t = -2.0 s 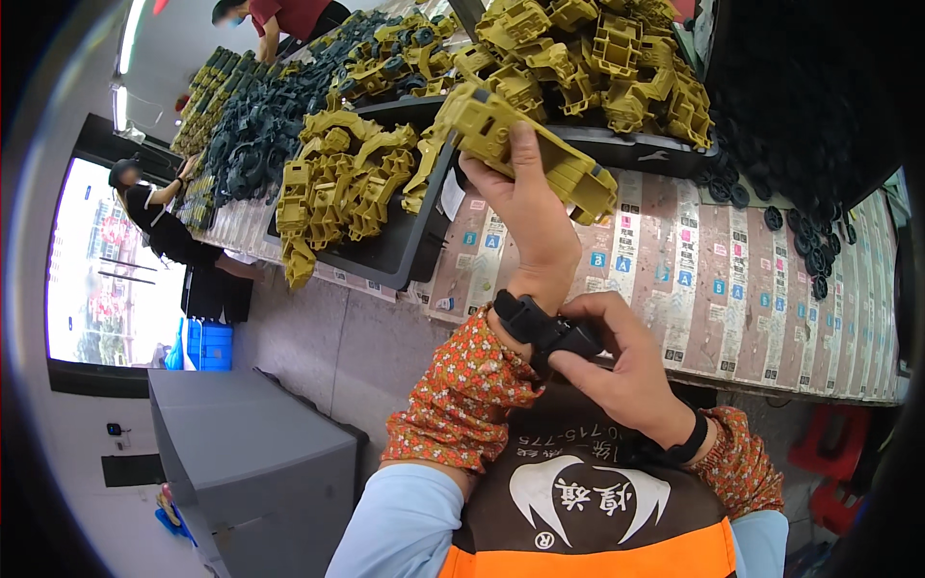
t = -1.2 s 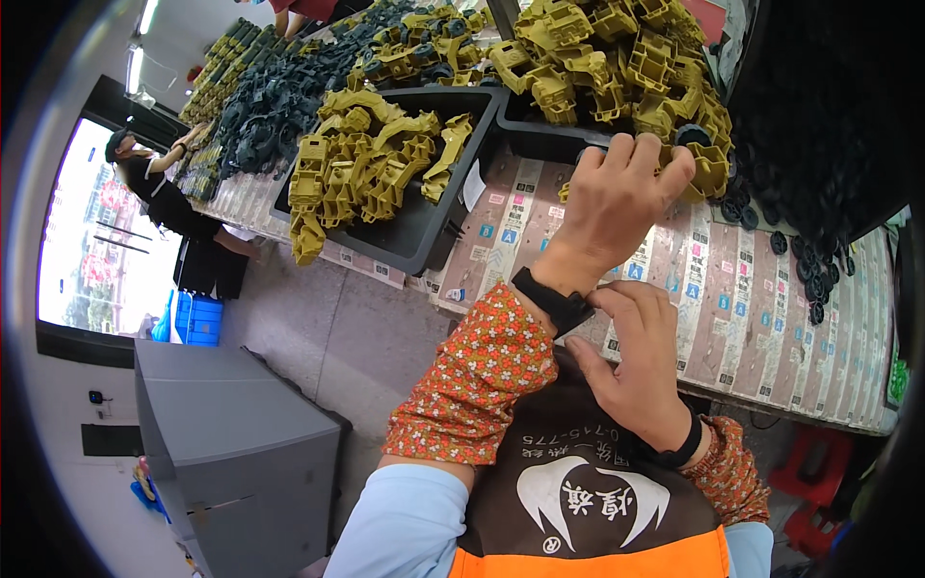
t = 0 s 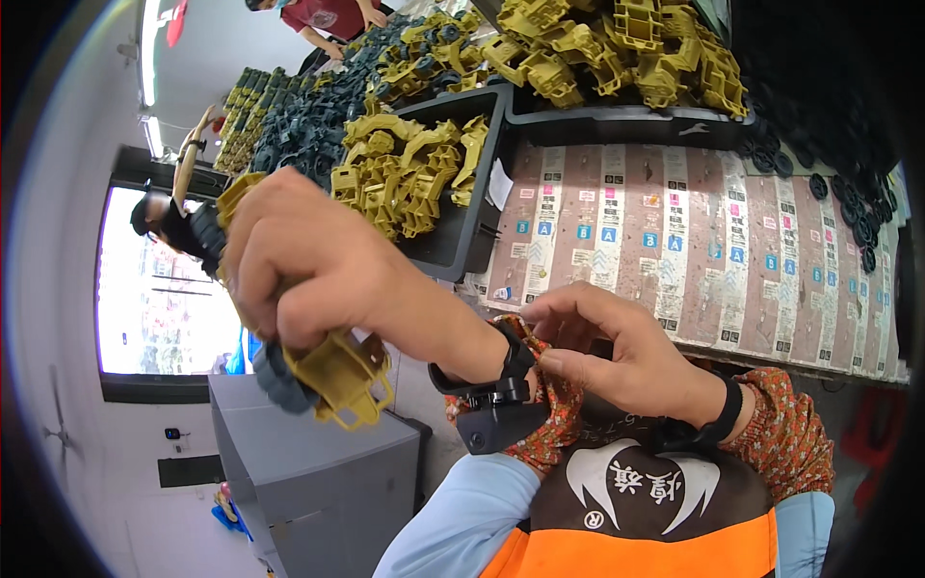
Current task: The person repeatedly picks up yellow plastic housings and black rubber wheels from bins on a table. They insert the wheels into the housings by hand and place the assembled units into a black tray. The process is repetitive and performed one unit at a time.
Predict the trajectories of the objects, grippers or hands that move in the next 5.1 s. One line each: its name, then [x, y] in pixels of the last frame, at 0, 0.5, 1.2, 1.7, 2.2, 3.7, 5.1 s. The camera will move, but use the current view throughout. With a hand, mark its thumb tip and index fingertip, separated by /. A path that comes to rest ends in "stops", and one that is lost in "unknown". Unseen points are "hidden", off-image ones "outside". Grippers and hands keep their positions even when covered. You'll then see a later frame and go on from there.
yellow plastic toy car housing: [311, 347] [339, 264] [346, 283] [350, 264] [375, 252] [414, 195] [537, 188]
left hand: [247, 282]/[241, 254] [305, 210]/[317, 189] [310, 228]/[309, 200] [292, 222]/[289, 212] [319, 208]/[319, 196] [403, 160]/[397, 146] [498, 156]/[553, 132]
right hand: [549, 364]/[532, 320] [536, 355]/[509, 311] [570, 381]/[572, 363] [577, 408]/[585, 390] [563, 370]/[559, 328] [551, 387]/[567, 355] [618, 327]/[639, 325]

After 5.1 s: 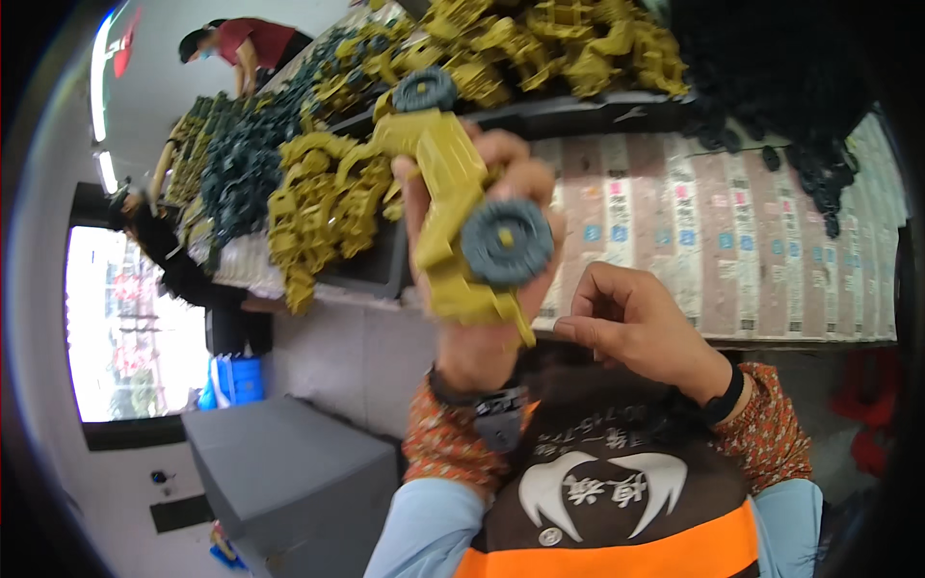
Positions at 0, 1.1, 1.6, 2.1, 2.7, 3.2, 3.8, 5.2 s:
yellow plastic toy car housing: [452, 195] [582, 294] [610, 326] [619, 269] [605, 328] [607, 325] [619, 312] [596, 302]
black rubber wheel: hidden [720, 177] [666, 265] [676, 259] [642, 282] [644, 280] hidden [615, 244]
left hand: [409, 167]/[465, 133] [550, 259]/[595, 242] [635, 301]/[635, 254] [592, 283]/[588, 230] [617, 299]/[589, 243] [627, 305]/[590, 247] [643, 319]/[591, 247] [553, 251]/[611, 261]
right hand: [565, 329]/[588, 324] [718, 198]/[719, 170] [667, 291]/[664, 234] [664, 277]/[681, 243] [648, 302]/[636, 262] [653, 299]/[644, 262] [649, 360]/[645, 253] [658, 281]/[660, 260]

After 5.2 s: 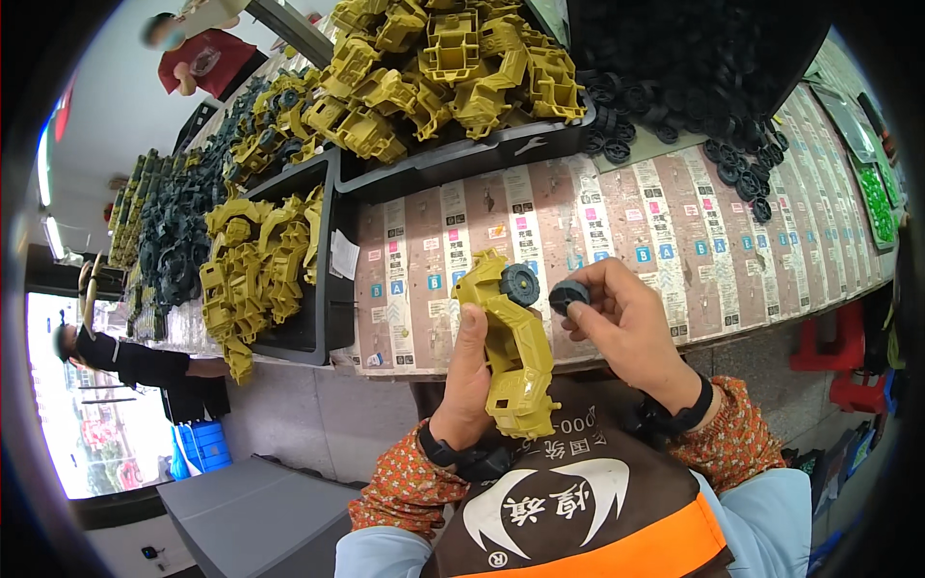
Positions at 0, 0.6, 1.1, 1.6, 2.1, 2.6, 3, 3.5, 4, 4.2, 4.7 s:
yellow plastic toy car housing: [509, 344] [470, 317] [469, 319] [462, 303] [341, 257] [252, 116] [255, 115] hidden hidden hidden hidden
yellow plastic toy car housing: hidden hidden hidden hidden hidden hidden hidden [273, 269] [266, 240] [205, 244] [404, 333]
black rubber wheel: [520, 285] [453, 257] [458, 259] hidden hidden hidden hidden hidden hidden hidden hidden
black rubber wheel: [568, 298] [542, 343] [549, 329] [544, 329] hidden hidden hidden hidden hidden hidden hidden
left hand: [457, 304]/[521, 299] [411, 295]/[456, 278] [443, 297]/[415, 263] [468, 291]/[395, 258] [301, 215]/[327, 221] [243, 124]/[244, 138] [252, 128]/[250, 123] [297, 272]/[276, 261] [288, 267]/[272, 249] [202, 260]/[204, 227] [364, 307]/[407, 269]
right hand: [571, 312]/[571, 290] [553, 356]/[547, 330] [556, 347]/[552, 321] [567, 360]/[541, 324] [592, 303]/[570, 284] [708, 314]/[695, 298] [690, 315]/[677, 301] [639, 311]/[625, 305] [683, 313]/[671, 305] [743, 213]/[736, 205] [713, 155]/[725, 142]

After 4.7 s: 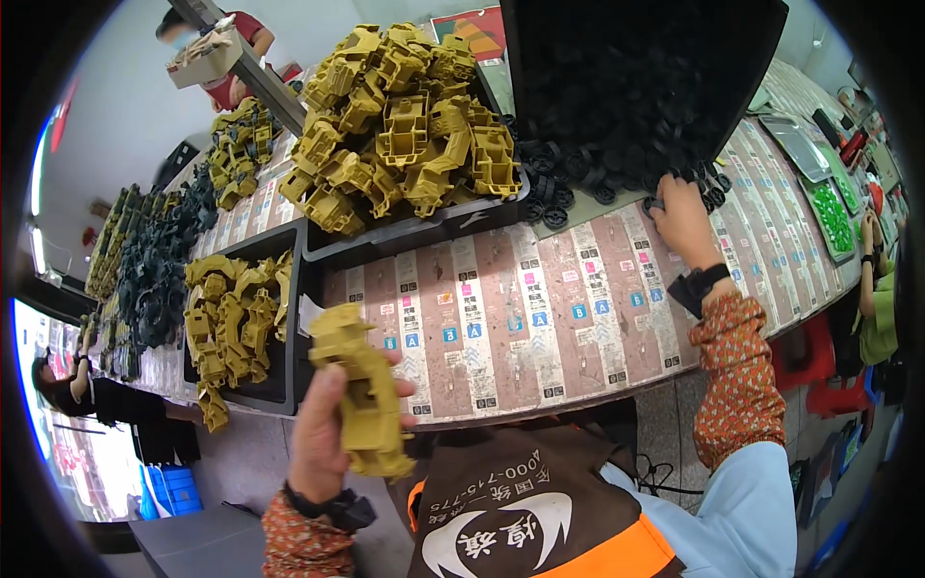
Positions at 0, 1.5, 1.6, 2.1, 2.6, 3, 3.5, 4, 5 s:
yellow plastic toy car housing: [361, 390] [486, 393] [488, 391] [494, 396] [458, 384] [464, 387] [471, 384] [476, 380] [448, 382]
black rubber wheel: [653, 207] [504, 333] [503, 334] hidden hidden hidden [475, 333] [476, 329] [441, 322]
black rubber wheel: hidden hidden hidden hidden hidden hidden hidden [556, 316] [521, 386]
left hand: [327, 367]/[364, 334] [491, 374]/[470, 344] [494, 375]/[470, 343] [507, 382]/[481, 343] [464, 362]/[454, 346] [473, 364]/[461, 349] [474, 369]/[463, 346] [465, 362]/[465, 340] [434, 357]/[446, 339]
right hand: [651, 207]/[663, 194] [513, 354]/[499, 314] [517, 362]/[501, 314] [530, 391]/[509, 319] [556, 140]/[557, 102] [557, 205]/[553, 176] [583, 282]/[554, 242] [619, 265]/[603, 243] [535, 400]/[520, 367]

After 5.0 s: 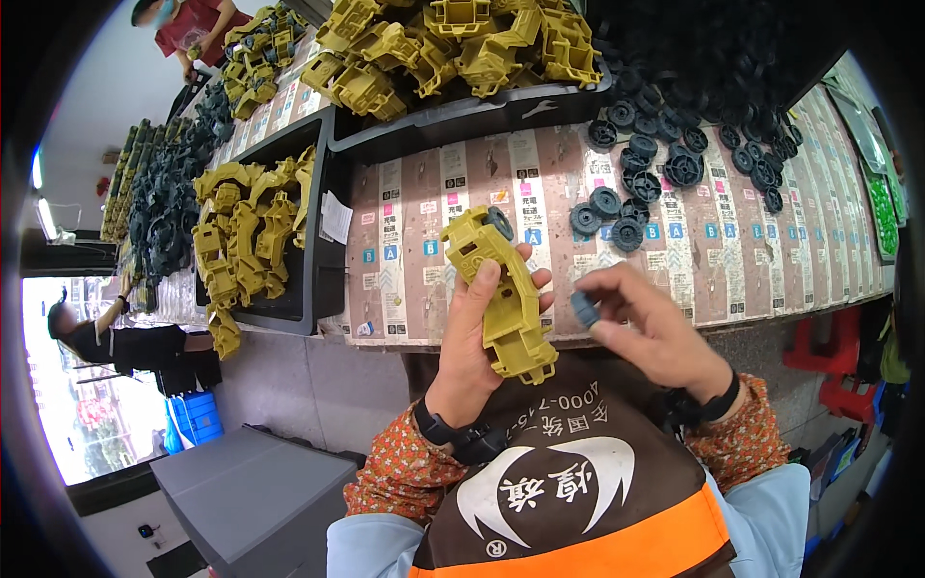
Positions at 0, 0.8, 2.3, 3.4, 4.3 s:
yellow plastic toy car housing: [500, 296] [496, 286] [495, 305] [513, 336] [531, 341]
black rubber wheel: [497, 224] [494, 225] [454, 258] hidden [500, 299]
black rubber wheel: [584, 309] [556, 335] [493, 380] hidden hidden
black rubber wheel: [604, 202] [604, 202] [605, 201] [552, 281] [549, 292]
left hand: [488, 265]/[500, 245] [501, 269]/[477, 235] [435, 266]/[504, 249] [477, 291]/[509, 278] [515, 306]/[511, 267]
right hand: [601, 329]/[586, 287] [580, 358]/[550, 296] [617, 207]/[608, 174] [563, 301]/[548, 257] [581, 329]/[555, 272]

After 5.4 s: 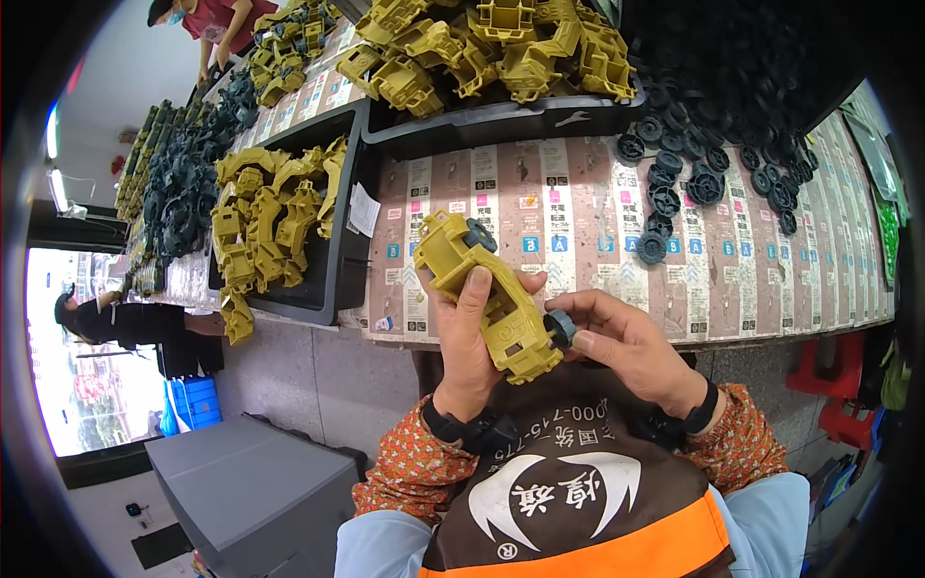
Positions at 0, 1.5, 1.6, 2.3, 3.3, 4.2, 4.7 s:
yellow plastic toy car housing: [488, 298] [286, 74] [289, 74] [325, 49] [325, 49] hidden hidden
yellow plastic toy car housing: hidden [231, 169] [231, 169] [240, 126] [495, 272] [528, 317] [546, 332]
black rubber wheel: [650, 249] [650, 249] [650, 249] [650, 249] [650, 249] [661, 251] [586, 273]
left hand: [473, 267]/[503, 263] [256, 73]/[258, 79] [248, 77]/[246, 82] [223, 144]/[210, 127] [497, 283]/[512, 241] [486, 282]/[550, 277] [534, 304]/[544, 280]
right hand: [576, 337]/[553, 306] [718, 288]/[702, 271] [719, 285]/[703, 270] [695, 292]/[678, 283] [690, 201]/[689, 175] [683, 279]/[673, 242] [598, 284]/[586, 244]

